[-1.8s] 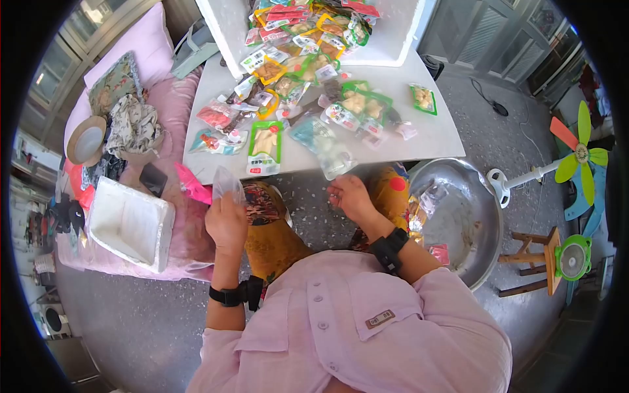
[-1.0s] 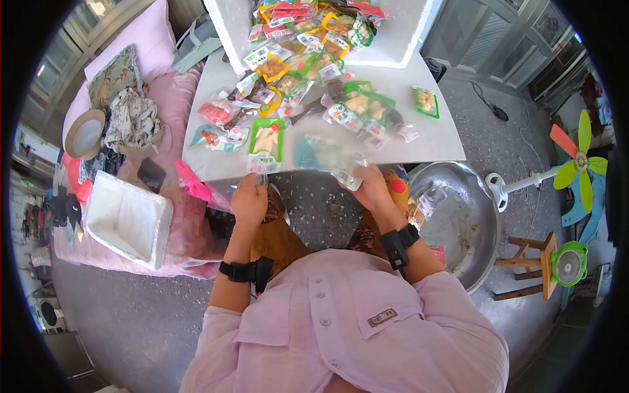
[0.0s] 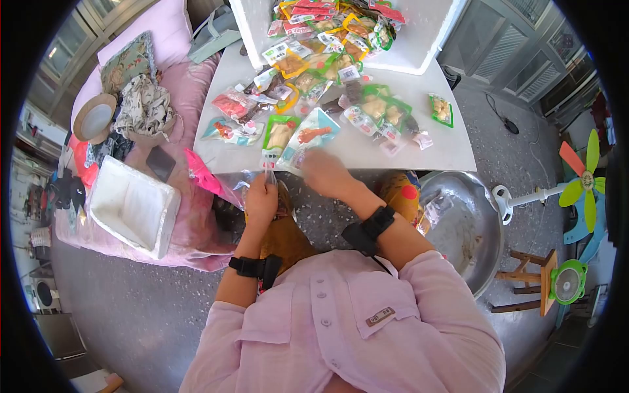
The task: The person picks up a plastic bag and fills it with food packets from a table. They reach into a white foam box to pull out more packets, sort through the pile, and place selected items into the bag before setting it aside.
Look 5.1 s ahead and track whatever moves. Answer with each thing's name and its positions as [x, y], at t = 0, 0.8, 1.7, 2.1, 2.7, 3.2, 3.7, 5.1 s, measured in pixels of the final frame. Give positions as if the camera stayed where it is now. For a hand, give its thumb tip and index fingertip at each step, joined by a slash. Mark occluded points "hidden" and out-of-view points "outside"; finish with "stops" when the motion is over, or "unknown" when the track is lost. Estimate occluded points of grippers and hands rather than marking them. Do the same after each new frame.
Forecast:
clear plastic bag: [252, 181] [244, 175] [247, 172] [241, 160] [249, 173] [243, 181] [261, 183] [298, 136]
light blue chicken-foot packet: [309, 139] [298, 144] [302, 148] [327, 156] [328, 170] [329, 172] [326, 164] [296, 128]
left hand: [268, 185]/[266, 176] [259, 176]/[257, 169] [275, 173]/[272, 167] [276, 165]/[272, 162] [289, 163]/[286, 159] [289, 164]/[286, 157] [314, 175]/[316, 163] [247, 147]/[246, 140]
right hand: [309, 182]/[308, 170] [318, 171]/[314, 165] [322, 167]/[322, 165] [356, 175]/[356, 167] [357, 187]/[356, 179] [360, 177]/[359, 175] [354, 163]/[352, 161] [348, 149]/[347, 143]

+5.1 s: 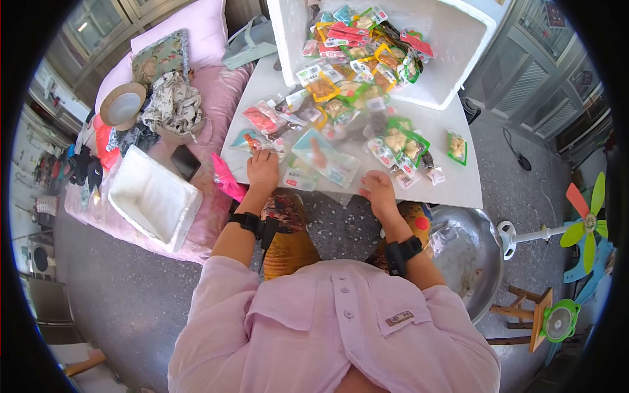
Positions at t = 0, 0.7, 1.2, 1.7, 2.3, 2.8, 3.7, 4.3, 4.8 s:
light blue chicken-foot packet: [255, 142] [259, 155] [321, 161] [379, 179] [398, 188] [390, 187] [400, 190] [383, 185] [347, 171]
left hand: [274, 163]/[274, 156] [254, 168]/[253, 159] [315, 179]/[319, 170] [350, 206]/[349, 195] [353, 195]/[344, 187] [355, 190]/[344, 184] [345, 179]/[343, 181] [347, 177]/[343, 177] [347, 176]/[346, 175]
right hand: [367, 179]/[367, 173] [366, 166]/[367, 160] [373, 183]/[362, 179] [396, 192]/[394, 178] [416, 199]/[414, 189] [405, 197]/[402, 185] [413, 201]/[411, 189] [396, 191]/[392, 179] [365, 174]/[362, 165]

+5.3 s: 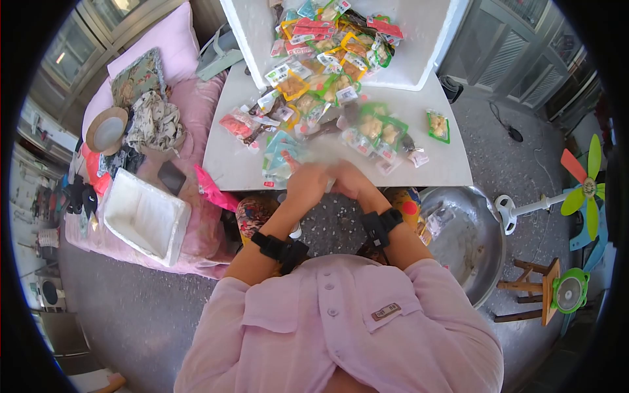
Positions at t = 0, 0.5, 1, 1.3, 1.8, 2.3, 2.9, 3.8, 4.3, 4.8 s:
clear plastic bag: [293, 160] [294, 162] [295, 162] [298, 160] [304, 159] [305, 163] [316, 168] stops
light blue chicken-foot packet: [285, 162] [292, 161] [292, 161] [292, 161] [292, 161] [293, 161] [309, 168] stops
bunch of green-edged food packets: [377, 133] [377, 133] [377, 133] [391, 118] [399, 116] stops
left hand: [323, 175]/[319, 173] [324, 178]/[321, 177] [332, 172]/[329, 172] [332, 177]/[329, 177] [336, 180]/[333, 179] [344, 194]/[339, 170] [272, 135]/[260, 117] [294, 117]/[281, 112] [293, 99]/[289, 83] [315, 97]/[312, 83]
right hand: [327, 167]/[322, 167] [321, 169]/[316, 169] [344, 158]/[342, 159] [379, 143]/[381, 132] [376, 157]/[376, 152] [367, 160]/[371, 154] stops

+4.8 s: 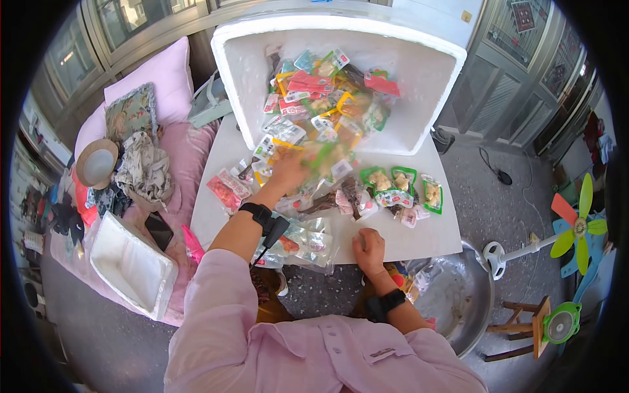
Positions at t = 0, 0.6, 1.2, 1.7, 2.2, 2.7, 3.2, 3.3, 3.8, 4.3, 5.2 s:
clear plastic bag: [305, 243] [305, 243] [305, 243] [305, 243] [305, 243] [305, 243] [300, 241] [298, 242] [294, 215] [189, 190] [206, 227]
light blue chicken-foot packet: [298, 244] [298, 244] [298, 244] [298, 244] [298, 244] [294, 241] [291, 238] [290, 239] [240, 216] [189, 190] [204, 227]
green and white food packet: [269, 259] [269, 259] [269, 259] [269, 259] [269, 259] [269, 259] [269, 259] [269, 259] [269, 259] [269, 259] [302, 225]
bunch of yellow-edged food packets: [350, 118] [350, 118] [350, 118] [351, 118] [371, 131] [380, 167] [371, 160] stops
left hand: [307, 168]/[305, 152] [334, 157]/[332, 139] [337, 152]/[316, 133] [346, 129]/[329, 117] [375, 147]/[370, 137] [378, 192]/[377, 191] [316, 277]/[317, 257] [316, 278]/[318, 258] [290, 243]/[292, 238] [174, 188]/[178, 185] [221, 244]/[220, 235]

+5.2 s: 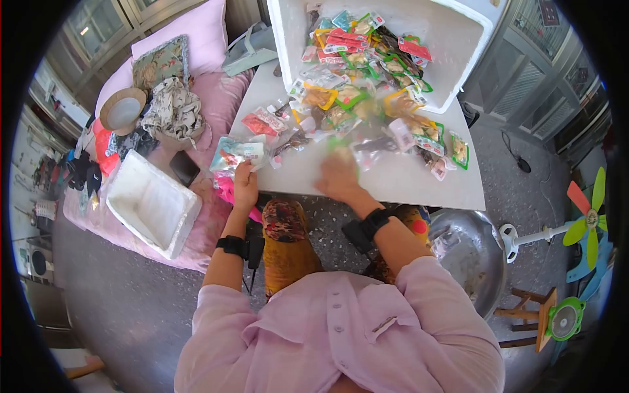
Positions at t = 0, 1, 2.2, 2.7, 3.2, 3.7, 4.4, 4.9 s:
green and white food packet: [340, 154] [378, 159] stops
clear plastic bag: hidden hidden hidden [152, 205] [285, 234] [320, 220] [304, 203] [305, 210]
left hand: [253, 173]/[253, 164] [256, 176]/[257, 167] [169, 221]/[167, 221] [140, 210]/[144, 210] [263, 221]/[281, 211] [273, 203]/[283, 202] [344, 203]/[339, 201] [336, 201]/[337, 202]
right hand: [318, 184]/[325, 170] [290, 171]/[290, 164] [343, 182]/[342, 177] [347, 195]/[347, 188] [331, 209]/[326, 207] [359, 205]/[358, 205] [342, 207]/[341, 205] [340, 209]/[337, 205]

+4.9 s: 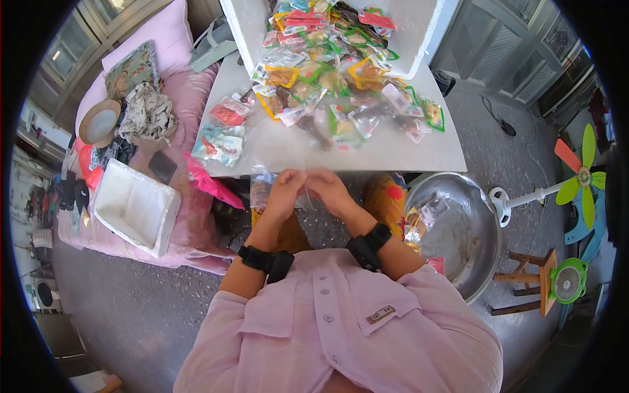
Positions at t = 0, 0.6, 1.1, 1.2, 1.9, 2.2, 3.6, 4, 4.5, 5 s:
clear plastic bag: [273, 187] [275, 193] [270, 182] [276, 178] [262, 116] [190, 79] [262, 139] stops
clear packet of dark brown meat: [316, 132] [316, 132] [316, 132] [316, 132] [316, 132] [312, 123] [293, 164] stops
left hand: [302, 174]/[304, 175] [300, 172]/[303, 179] [300, 181]/[300, 184] [290, 178]/[288, 179] [244, 140]/[245, 127] [170, 94]/[169, 82] [282, 150]/[280, 148] [282, 150]/[280, 146] [290, 155]/[297, 147] [288, 151]/[293, 138]
right hand: [307, 181]/[304, 178] [309, 175]/[305, 177] [305, 175]/[304, 180] [308, 174]/[308, 179] [260, 142]/[258, 135] [307, 148]/[309, 138] [315, 123]/[310, 114] [314, 134]/[313, 133] [310, 135]/[316, 133] [318, 155]/[317, 154]

